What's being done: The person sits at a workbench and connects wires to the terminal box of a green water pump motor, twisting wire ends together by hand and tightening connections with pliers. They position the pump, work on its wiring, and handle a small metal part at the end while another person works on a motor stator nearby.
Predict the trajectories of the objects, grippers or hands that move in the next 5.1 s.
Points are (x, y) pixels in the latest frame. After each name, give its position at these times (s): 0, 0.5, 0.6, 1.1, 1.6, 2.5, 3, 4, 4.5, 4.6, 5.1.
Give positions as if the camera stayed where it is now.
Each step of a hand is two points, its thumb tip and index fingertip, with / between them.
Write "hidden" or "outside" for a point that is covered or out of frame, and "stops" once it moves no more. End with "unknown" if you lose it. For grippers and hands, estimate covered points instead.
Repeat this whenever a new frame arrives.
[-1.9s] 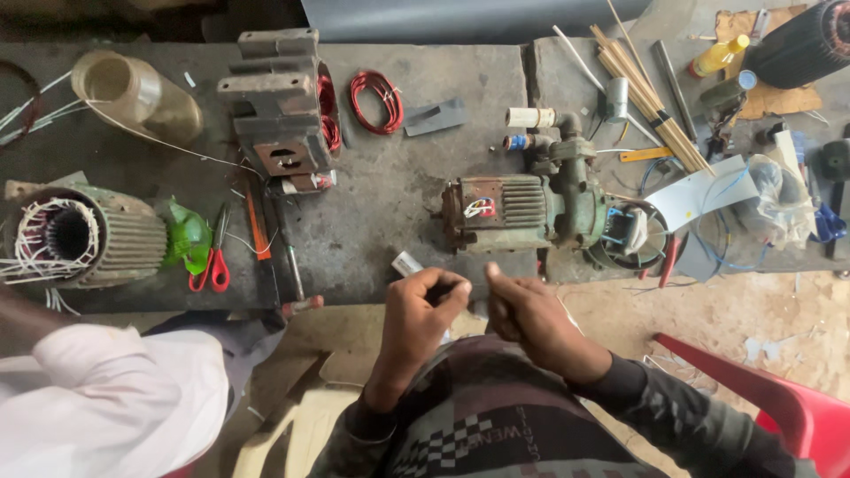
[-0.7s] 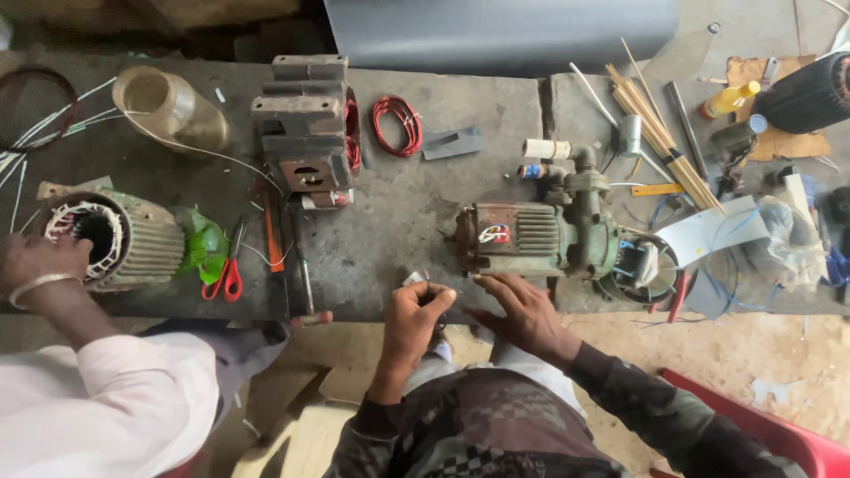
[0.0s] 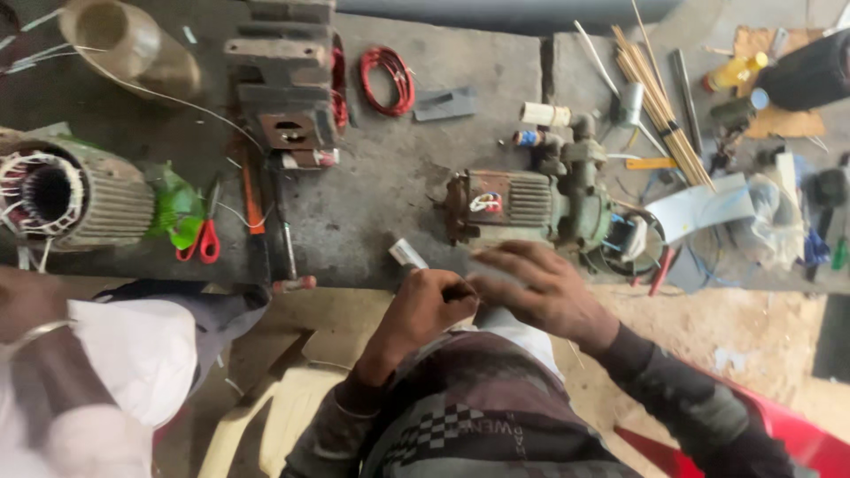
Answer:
left hand: (472, 302)/(471, 296) (484, 313)/(483, 304) (484, 316)/(484, 301) (495, 317)/(496, 298) (482, 311)/(487, 294) (471, 308)/(473, 305) (488, 315)/(488, 309) (469, 304)/(471, 299) (476, 295)/(473, 289) (466, 289)/(464, 287) (473, 294)/(472, 287)
right hand: (509, 300)/(488, 282) (504, 321)/(501, 316) (509, 309)/(510, 307) (526, 298)/(495, 292) (509, 293)/(507, 289) (509, 321)/(511, 297) (503, 323)/(503, 309) (501, 311)/(503, 280) (489, 267)/(496, 297) (499, 265)/(510, 287) (485, 289)/(482, 294)

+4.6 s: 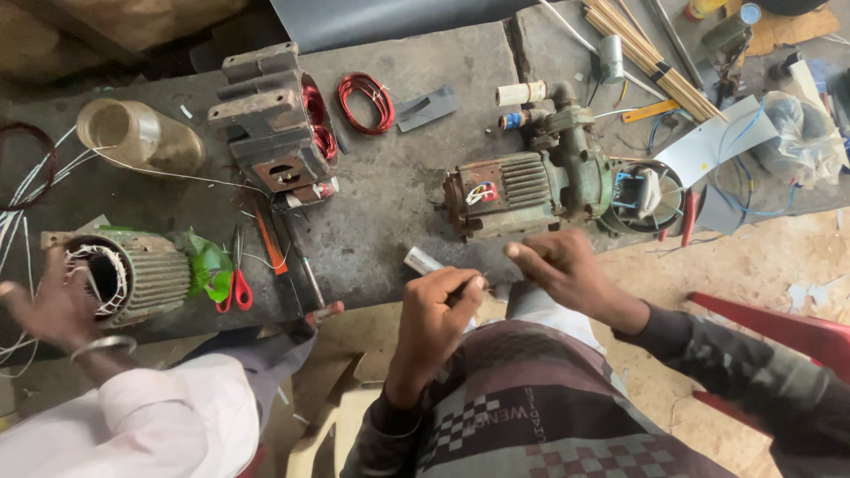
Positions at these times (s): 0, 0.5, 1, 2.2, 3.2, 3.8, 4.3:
left hand: (478, 282)/(478, 281) (486, 285)/(485, 278) (479, 287)/(483, 282) (473, 291)/(473, 285) (463, 295)/(473, 295) (468, 297)/(474, 297) (452, 292)/(462, 292)
right hand: (511, 251)/(529, 270) (501, 277)/(501, 283) (518, 287)/(497, 277) (530, 265)/(542, 266) (513, 279)/(512, 265) (505, 293)/(493, 277) (507, 269)/(501, 257)

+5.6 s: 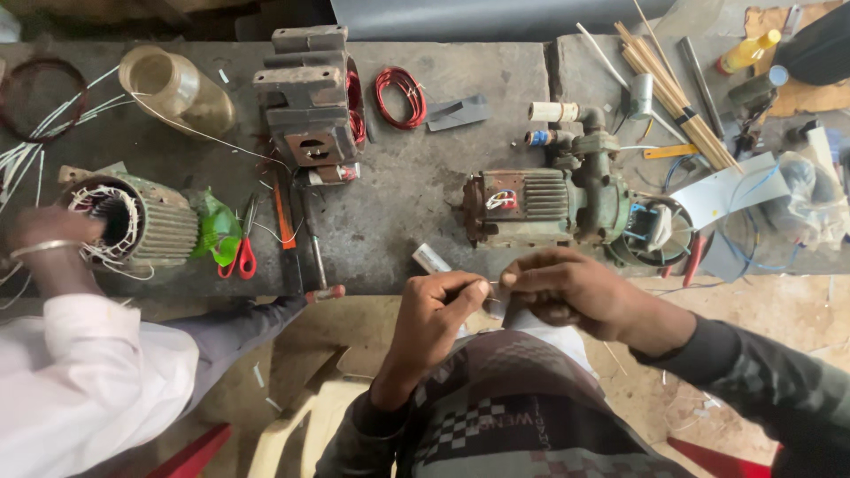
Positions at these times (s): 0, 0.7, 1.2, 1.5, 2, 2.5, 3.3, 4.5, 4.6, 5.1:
silver-white cylindrical capacitor with red leads: (430, 260) (430, 260) (430, 260) (430, 260) (430, 260) (430, 260) (430, 260) (485, 275) (488, 278) (487, 286)
black cylindrical capacitor with wire leads: hidden hidden hidden hidden hidden (434, 302) (390, 314) (455, 287) (459, 291) hidden
left hand: (480, 286)/(485, 287) (486, 295)/(486, 296) (479, 294)/(488, 298) (478, 294)/(487, 300) (470, 277)/(483, 290) (427, 278)/(437, 276) (371, 288)/(386, 290) (452, 250)/(463, 255) (454, 244)/(466, 249) (471, 245)/(480, 242)
right hand: (509, 278)/(505, 287) (513, 285)/(519, 290) (515, 289)/(512, 278) (512, 288)/(510, 275) (511, 309)/(506, 292) (464, 274)/(483, 279) (451, 307)/(427, 298) (501, 264)/(481, 271) (505, 261)/(483, 277) (502, 264)/(491, 293)

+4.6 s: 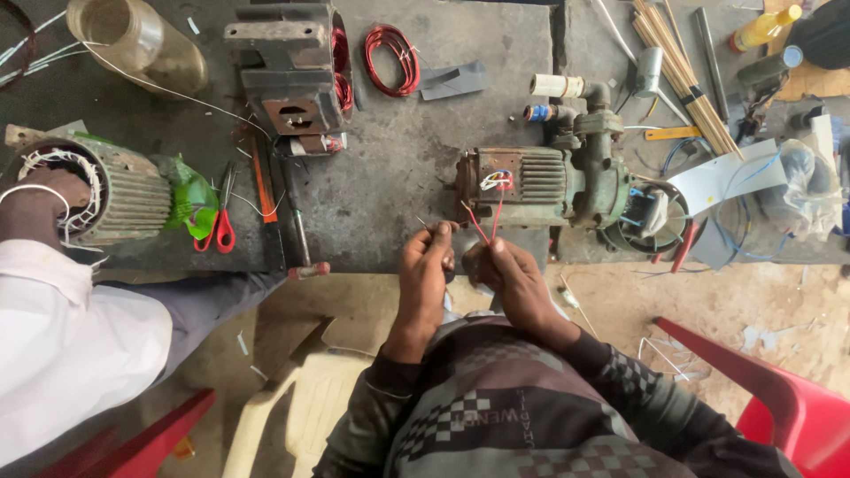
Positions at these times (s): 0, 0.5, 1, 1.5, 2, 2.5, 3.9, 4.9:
silver-white cylindrical capacitor with red leads: (478, 263) (477, 272) (478, 272) (482, 275) (485, 286) hidden hidden hidden
left hand: (444, 225)/(457, 230) (462, 226)/(471, 224) (465, 229)/(473, 226) (467, 223)/(474, 224) (468, 242)/(474, 246) (482, 272)/(487, 273) (490, 274)/(487, 272) (498, 266)/(500, 262)
right hand: (496, 245)/(473, 260) (493, 247)/(480, 276) (491, 247)/(481, 275) (492, 245)/(475, 256) (518, 309)/(508, 282) (524, 280)/(493, 283) (512, 293)/(495, 262) (539, 277)/(521, 253)

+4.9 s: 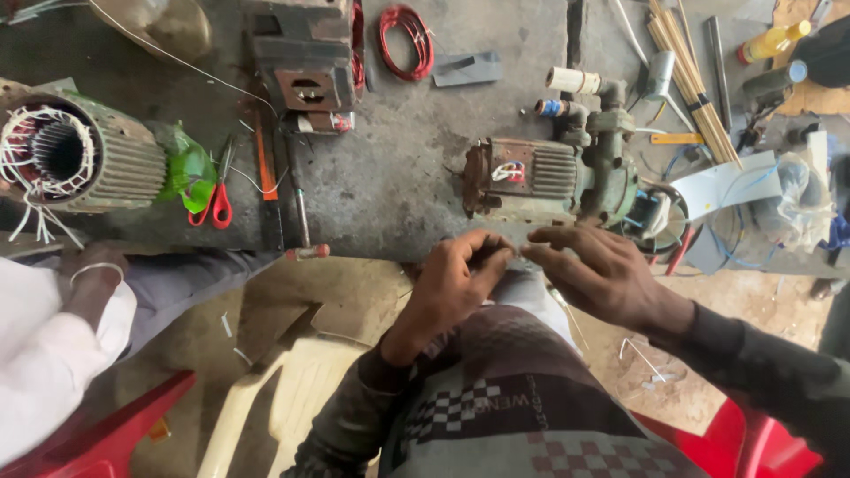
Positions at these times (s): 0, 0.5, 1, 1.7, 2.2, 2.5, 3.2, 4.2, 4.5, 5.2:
silver-white cylindrical capacitor with red leads: hidden hidden (441, 249) (442, 239) (443, 232) (444, 236) (444, 245) (480, 265) (490, 270) (489, 262)
left hand: (507, 257)/(508, 253) (506, 264)/(507, 264) (509, 258)/(506, 248) (500, 248)/(498, 246) (499, 244)/(494, 243) (504, 250)/(497, 250) (501, 260)/(497, 264) (483, 260)/(494, 264) (482, 252)/(483, 244) (493, 239)/(494, 235)
right hand: (547, 270)/(533, 244) (548, 275)/(520, 265) (521, 268)/(515, 249) (540, 260)/(516, 246) (520, 258)/(525, 227) (532, 257)/(522, 244) (534, 267)/(517, 255) (514, 279)/(497, 261) (509, 260)/(509, 245) (510, 256)/(504, 237)

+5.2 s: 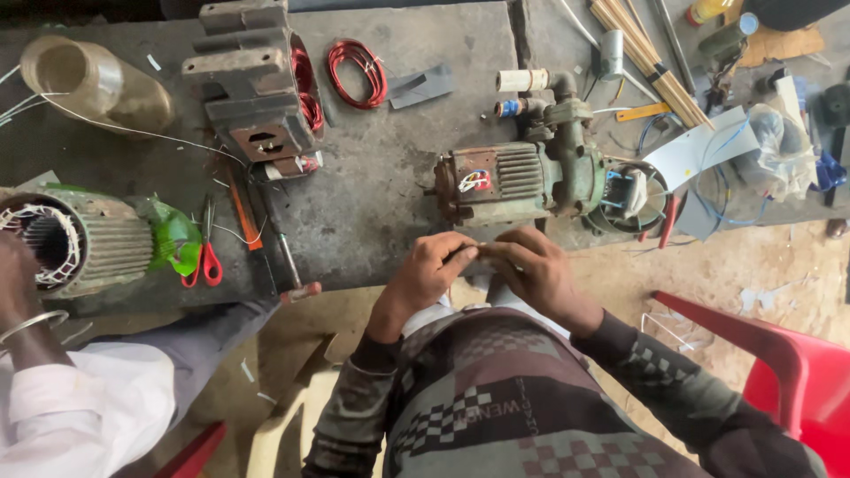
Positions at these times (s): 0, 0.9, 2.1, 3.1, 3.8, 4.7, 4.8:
silver-white cylindrical capacitor with red leads: (477, 272) (423, 210) stops
left hand: (474, 250)/(476, 246) (479, 193)/(474, 187) (484, 209)/(473, 217) (479, 215)/(482, 198) (483, 217)/(484, 196) (482, 214)/(483, 201) (488, 204)/(486, 198)
right hand: (495, 263)/(485, 246) (492, 192)/(492, 190) (489, 195)/(493, 189) (487, 200)/(492, 195) (500, 206)/(498, 196) (484, 183)/(493, 178) (497, 186)/(502, 175)

